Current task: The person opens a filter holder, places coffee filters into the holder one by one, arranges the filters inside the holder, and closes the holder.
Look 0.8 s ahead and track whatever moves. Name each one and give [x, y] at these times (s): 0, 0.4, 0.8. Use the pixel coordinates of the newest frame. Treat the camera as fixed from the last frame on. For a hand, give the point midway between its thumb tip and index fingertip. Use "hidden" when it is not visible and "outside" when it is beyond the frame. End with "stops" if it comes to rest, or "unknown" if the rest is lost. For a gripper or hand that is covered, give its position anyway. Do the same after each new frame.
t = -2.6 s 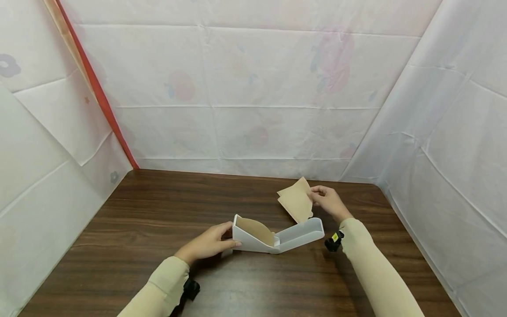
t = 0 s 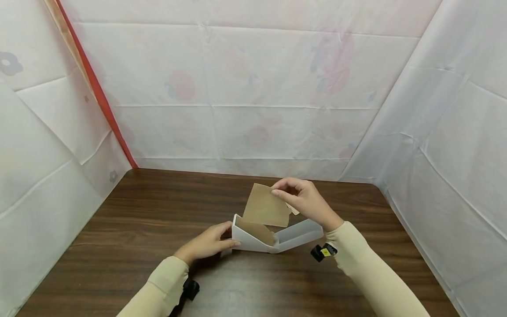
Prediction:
brown paper coffee filter: [266, 207] [262, 213] [258, 222]
right hand: [267, 194] [260, 200] [252, 210]

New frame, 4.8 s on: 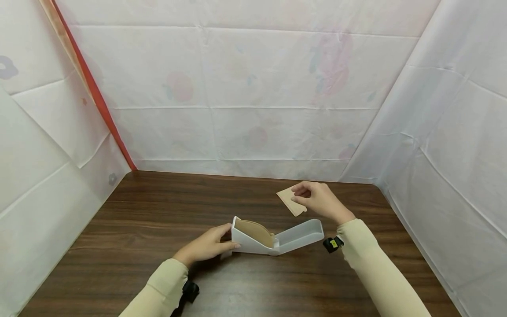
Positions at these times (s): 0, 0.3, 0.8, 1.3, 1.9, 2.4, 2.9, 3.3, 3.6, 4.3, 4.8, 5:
right hand: [286, 196] [294, 198] [296, 200] [298, 197] [298, 195] [298, 195] [300, 200] [299, 201] [298, 202] [298, 203] [299, 200] [299, 199]

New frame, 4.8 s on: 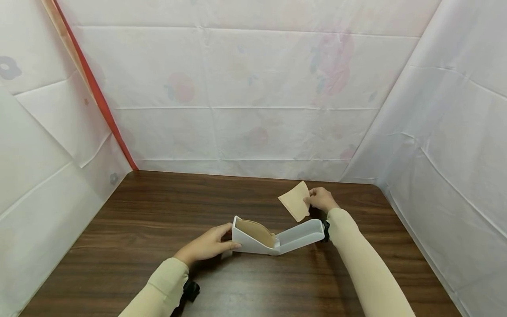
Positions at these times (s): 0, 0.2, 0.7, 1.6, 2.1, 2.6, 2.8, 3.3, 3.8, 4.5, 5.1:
brown paper coffee filter: [295, 202] [296, 201] [297, 200] [295, 195] [293, 193] [292, 191] [290, 191] [284, 192] [277, 199] [269, 208] [263, 218]
right hand: [299, 200] [300, 199] [301, 194] [299, 188] [296, 186] [296, 183] [295, 182] [289, 181] [282, 188] [272, 198] [263, 208]

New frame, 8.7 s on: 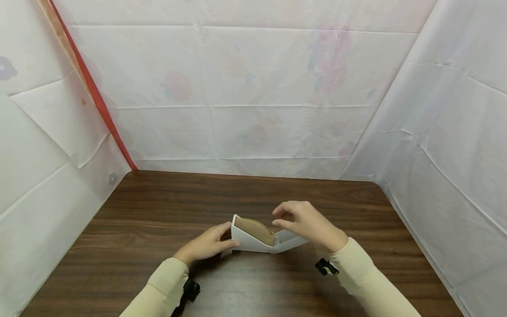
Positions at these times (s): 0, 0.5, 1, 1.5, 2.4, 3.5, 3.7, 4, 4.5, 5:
translucent hinged lid of the filter holder: [293, 240] [293, 240] [293, 240] [299, 235] [299, 234] [288, 230] [284, 229] [278, 229] [268, 229] [261, 228]
right hand: [267, 222] [285, 218] [299, 220] [308, 230] [310, 233] [292, 225] [287, 224] [277, 222] [261, 221] [249, 221]

